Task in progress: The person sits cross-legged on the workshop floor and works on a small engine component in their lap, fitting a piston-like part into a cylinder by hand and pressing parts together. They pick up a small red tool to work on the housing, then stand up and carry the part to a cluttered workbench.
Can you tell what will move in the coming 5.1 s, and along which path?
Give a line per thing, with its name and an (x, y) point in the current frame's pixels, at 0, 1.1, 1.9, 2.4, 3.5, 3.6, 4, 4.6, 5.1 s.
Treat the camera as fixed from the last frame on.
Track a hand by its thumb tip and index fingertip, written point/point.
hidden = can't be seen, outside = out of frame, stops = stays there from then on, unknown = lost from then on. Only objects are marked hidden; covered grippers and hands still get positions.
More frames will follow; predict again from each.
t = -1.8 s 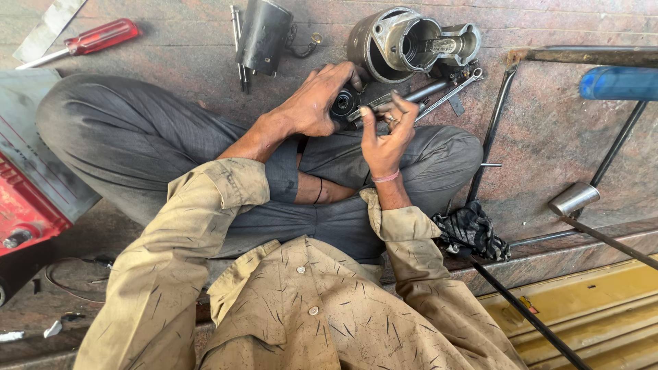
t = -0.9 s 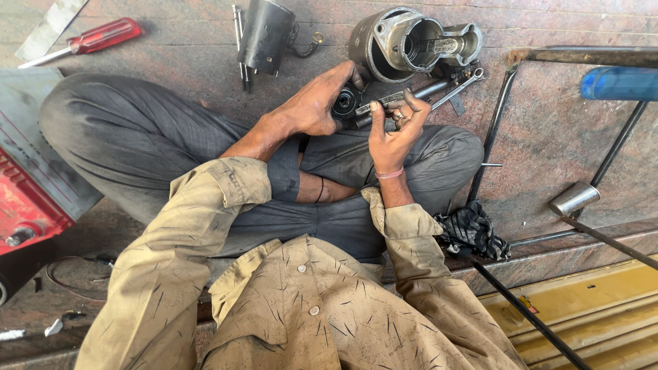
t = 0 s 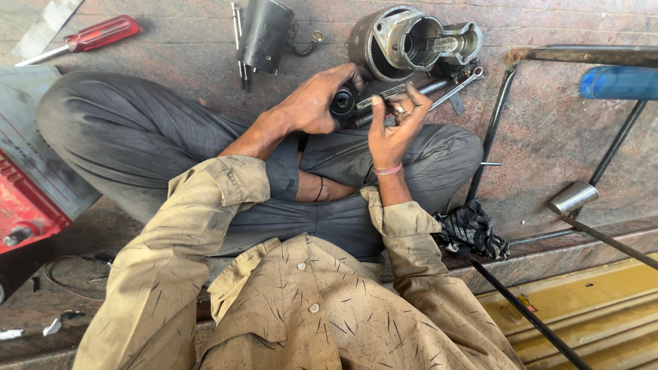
right hand: (374, 99)/(408, 86) (369, 94)/(403, 73) (370, 96)/(403, 77) (367, 97)/(399, 77) (372, 96)/(405, 73) (367, 99)/(399, 77) (373, 98)/(406, 77) (368, 101)/(400, 81) (371, 100)/(403, 84)

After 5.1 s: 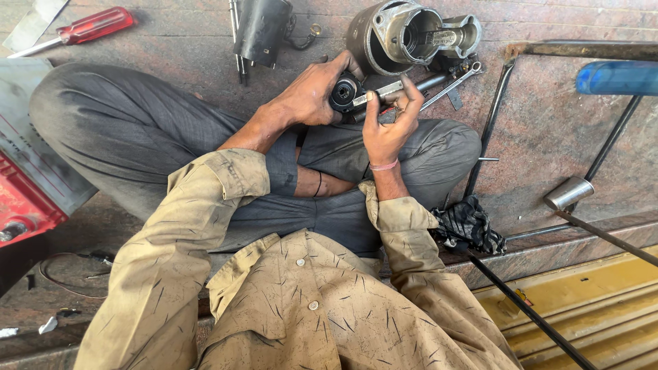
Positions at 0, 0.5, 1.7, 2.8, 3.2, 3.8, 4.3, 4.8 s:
left hand: (342, 120)/(355, 73) (340, 118)/(351, 73) (342, 119)/(344, 52) (341, 120)/(349, 66) (342, 119)/(350, 66) (342, 120)/(351, 62) (345, 117)/(353, 73) (341, 119)/(351, 73)
right hand: (370, 95)/(402, 78) (362, 101)/(393, 87) (363, 103)/(395, 92) (374, 95)/(410, 77) (372, 93)/(408, 74) (373, 91)/(409, 73) (366, 93)/(402, 73) (367, 91)/(402, 73)

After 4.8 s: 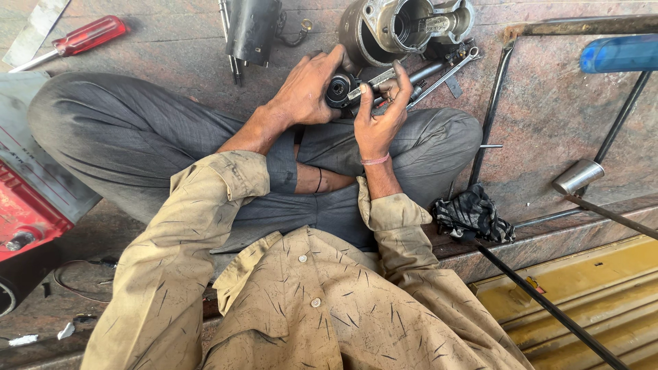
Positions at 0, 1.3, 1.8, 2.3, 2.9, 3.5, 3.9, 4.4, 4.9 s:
starter motor drive gear assembly: (339, 89) (338, 91) (341, 91) (341, 91) (341, 93) (341, 91) (339, 88) (316, 55) (320, 60)
small flat metal file: (372, 83) (388, 77) (375, 79) (373, 81) (378, 81) (374, 79) (374, 78) (379, 78) (379, 74)
left hand: (339, 114)/(346, 67) (332, 105)/(354, 72) (331, 106)/(356, 68) (333, 107)/(356, 71) (330, 107)/(354, 72) (331, 105)/(354, 68) (329, 106)/(353, 65) (317, 85)/(326, 36) (321, 89)/(326, 38)
right hand: (363, 84)/(398, 63) (379, 79)/(412, 57) (366, 82)/(396, 59) (365, 84)/(397, 62) (373, 80)/(402, 58) (362, 84)/(393, 60) (362, 80)/(394, 58) (372, 76)/(405, 59) (371, 74)/(405, 58)

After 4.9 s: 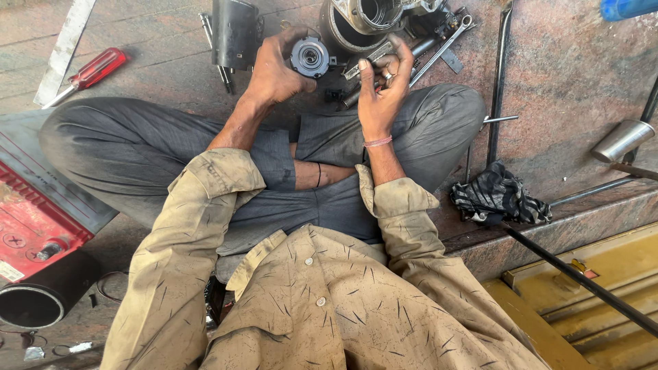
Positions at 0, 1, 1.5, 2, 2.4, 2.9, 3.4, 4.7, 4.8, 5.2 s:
starter motor drive gear assembly: (309, 58) (289, 47) (291, 61) (285, 72) (284, 75) (292, 71) (332, 88) (350, 109) (348, 110) (343, 110)
small flat metal file: (368, 61) (354, 72) hidden hidden hidden hidden hidden hidden hidden hidden
black and white striped rag: (499, 196) (499, 196) (499, 196) (499, 196) (492, 198) (494, 199) (474, 165) (447, 138) (449, 143) (448, 146)
left hand: (314, 86)/(312, 35) (305, 66)/(284, 27) (304, 68)/(278, 39) (293, 88)/(264, 57) (289, 91)/(269, 67) (297, 79)/(274, 53) (320, 66)/(305, 59) (347, 96)/(341, 89) (349, 94)/(339, 89) (350, 102)/(341, 91)
right hand: (361, 62)/(392, 39) (347, 75)/(383, 41) (329, 84)/(339, 70) (510, 166)/(517, 166) (486, 214)/(489, 217) (502, 216)/(498, 223) (411, 181)/(418, 181) (411, 116)/(407, 107) (372, 130)/(374, 119) (372, 115)/(372, 113)

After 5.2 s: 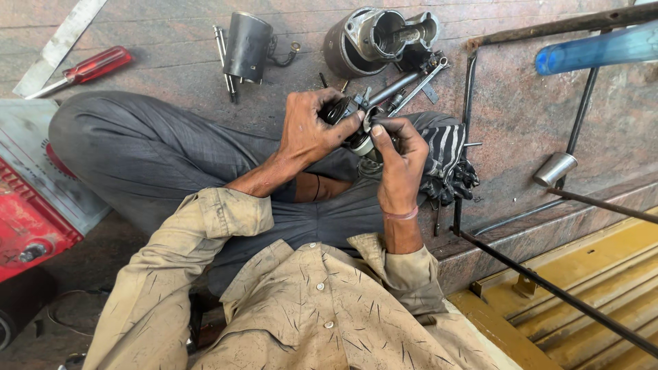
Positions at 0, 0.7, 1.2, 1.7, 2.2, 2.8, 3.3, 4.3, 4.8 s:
starter motor drive gear assembly: (350, 123) (350, 136) (349, 134) (350, 141) (339, 125) (342, 116) stops
left hand: (359, 116)/(348, 107) (359, 139)/(347, 106) (355, 136)/(345, 104) (352, 140)/(346, 109) (342, 124)/(336, 100) (328, 95)/(323, 101) (339, 103)/(325, 99) (333, 90)/(325, 103) (333, 91)/(324, 104)
right hand: (375, 129)/(375, 128) (375, 131)/(361, 132) (368, 135)/(360, 128) (370, 133)/(352, 143) (359, 133)/(352, 125) (344, 139)/(362, 126) (377, 114)/(374, 117) (391, 110)/(380, 112) (369, 123)/(364, 127)

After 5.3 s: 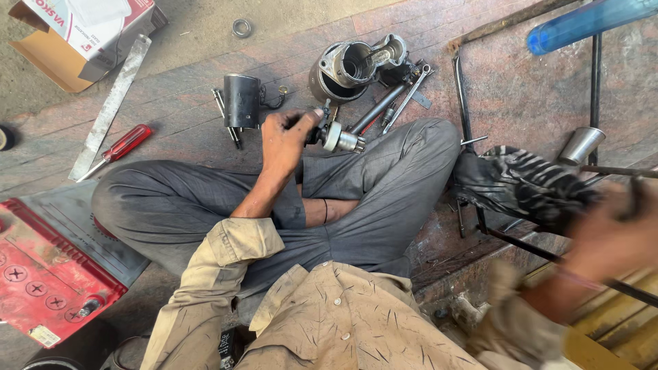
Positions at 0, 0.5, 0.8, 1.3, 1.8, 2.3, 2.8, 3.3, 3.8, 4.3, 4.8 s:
starter motor drive gear assembly: (327, 134) (317, 128) (315, 122) (313, 122) stops
black and white striped rag: (524, 187) (492, 184) stops
left hand: (317, 112)/(316, 120) (313, 108)/(297, 112) (314, 104)/(296, 100) (322, 113)/(298, 104) (307, 99)/(283, 98) (313, 105)/(293, 100) (314, 105)/(288, 94) (316, 106)/(289, 94) (318, 108)/(294, 97) (317, 108)/(295, 97) (313, 105)/(289, 96)
right hand: (613, 195)/outside (326, 148)/(334, 128) (340, 132)/(328, 135) (330, 136)/(324, 131) (323, 140)/(330, 125) (347, 124)/(330, 132) (337, 133)/(332, 121) (340, 130)/(330, 124) (355, 123)/(330, 132) (346, 125)/(332, 136) (342, 131)/(329, 128)

